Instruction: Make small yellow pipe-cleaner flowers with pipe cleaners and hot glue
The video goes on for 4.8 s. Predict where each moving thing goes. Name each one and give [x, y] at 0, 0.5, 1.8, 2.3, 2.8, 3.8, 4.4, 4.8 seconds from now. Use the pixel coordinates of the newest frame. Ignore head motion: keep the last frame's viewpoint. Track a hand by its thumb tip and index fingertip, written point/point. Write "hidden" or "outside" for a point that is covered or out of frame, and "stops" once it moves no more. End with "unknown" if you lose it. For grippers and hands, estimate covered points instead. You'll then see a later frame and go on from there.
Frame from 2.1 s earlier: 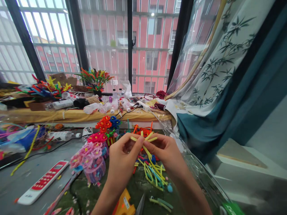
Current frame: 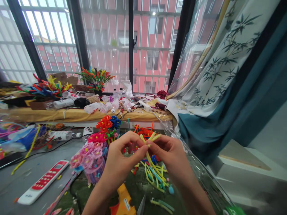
left hand: [148, 146]/[144, 152] [147, 146]/[142, 150] [146, 144]/[142, 148] [146, 144]/[143, 147] [144, 142]/[143, 147] [143, 143]/[142, 144] [149, 142]/[146, 148] [144, 148]/[148, 149]
right hand: [143, 145]/[146, 150] [142, 144]/[145, 151] [143, 146]/[144, 147] [145, 144]/[142, 146] [146, 142]/[143, 146] [151, 143]/[149, 146] stops

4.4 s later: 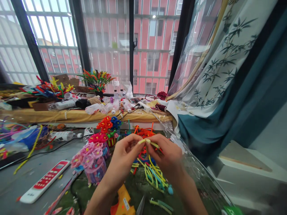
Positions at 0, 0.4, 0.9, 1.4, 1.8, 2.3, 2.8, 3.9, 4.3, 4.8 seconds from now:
yellow pipe-cleaner flower: [147, 142] [148, 143] [147, 142] [147, 139] [146, 141] [145, 142] [144, 142] [145, 149] [146, 147] [144, 145]
left hand: [147, 142]/[145, 147] [143, 147]/[147, 149] [145, 144]/[146, 146] [144, 143]/[144, 147] [147, 141]/[145, 145] [143, 145]/[143, 150] [141, 140]/[141, 144] [145, 153]/[145, 152] [146, 152]/[142, 156] [142, 148]/[139, 153]
right hand: [148, 144]/[144, 145] [148, 145]/[147, 149] [146, 143]/[147, 146] [148, 140]/[148, 143] [148, 142]/[144, 144] [145, 145]/[144, 147] [142, 145]/[144, 148] [142, 154]/[143, 152] [144, 150]/[147, 150] [143, 150]/[145, 149]

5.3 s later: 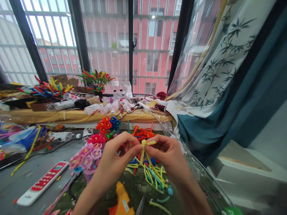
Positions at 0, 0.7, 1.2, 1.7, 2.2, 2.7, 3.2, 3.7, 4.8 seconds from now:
yellow pipe-cleaner flower: [144, 145] [144, 145] [144, 145] [142, 141] [141, 144] [141, 144] [143, 139] [141, 141] [140, 142]
left hand: [143, 146]/[139, 151] [138, 146]/[141, 151] [133, 151]/[144, 154] [143, 145]/[140, 148] [141, 145]/[139, 151] [135, 148]/[142, 153] [138, 143]/[139, 147] [143, 144]/[141, 150] [144, 143]/[142, 150]
right hand: [141, 153]/[146, 149] [143, 150]/[142, 151] [140, 153]/[143, 152] [144, 146]/[143, 150] [141, 148]/[139, 152] [137, 150]/[140, 152] [146, 144]/[143, 147] [144, 147]/[140, 148] [146, 146]/[140, 146]

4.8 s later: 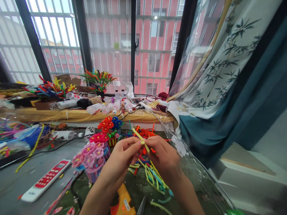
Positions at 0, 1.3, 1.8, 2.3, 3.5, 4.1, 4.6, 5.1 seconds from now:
yellow pipe-cleaner flower: [143, 142] [151, 148] [149, 141] [146, 145] [142, 137] [145, 138] [143, 141] [140, 140]
left hand: [146, 143]/[144, 150] [146, 153]/[148, 159] [145, 142]/[144, 152] [147, 147]/[145, 155] [144, 142]/[142, 136] [150, 142]/[147, 139] [150, 142]/[145, 145] [147, 140]/[143, 147]
right hand: [148, 146]/[142, 146] [150, 155]/[154, 156] [148, 144]/[152, 150] [145, 148]/[147, 145] [168, 131]/[168, 134] [143, 145]/[145, 147] [141, 146]/[142, 154] [142, 149]/[145, 144]

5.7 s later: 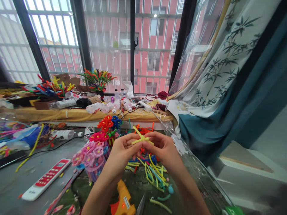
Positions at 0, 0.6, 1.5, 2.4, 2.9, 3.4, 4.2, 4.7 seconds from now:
left hand: [148, 144]/[143, 141] [147, 143]/[146, 147] [145, 142]/[145, 139] [147, 143]/[147, 144] [144, 141]/[142, 144] [143, 140]/[141, 144] [142, 141]/[140, 142] [143, 145]/[141, 147]
right hand: [140, 146]/[143, 139] [141, 144]/[143, 143] [147, 141]/[145, 138] [146, 140]/[147, 139] [145, 138]/[147, 137] [143, 139]/[145, 138] [142, 140]/[143, 138] [139, 148]/[141, 146]

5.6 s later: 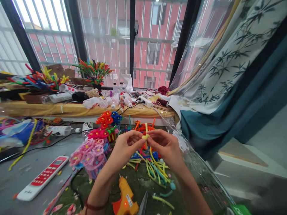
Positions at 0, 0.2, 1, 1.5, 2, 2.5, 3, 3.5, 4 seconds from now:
yellow pipe-cleaner flower: [146, 137] [145, 137] [150, 132] [146, 135] [147, 138] [147, 138] [146, 138] [148, 140] [147, 142]
left hand: [148, 141]/[145, 140] [148, 142]/[145, 140] [152, 141]/[152, 143] [146, 136]/[144, 140] [149, 140]/[146, 140] [150, 140]/[146, 142] [149, 139]/[146, 147] [150, 141]/[147, 145] [150, 143]/[147, 148]
right hand: [146, 140]/[146, 137] [146, 139]/[146, 137] [151, 134]/[152, 134] [146, 139]/[146, 138] [148, 139]/[151, 127] [146, 142]/[147, 129] [145, 142]/[148, 142] [146, 144]/[150, 145] [146, 147]/[153, 147]

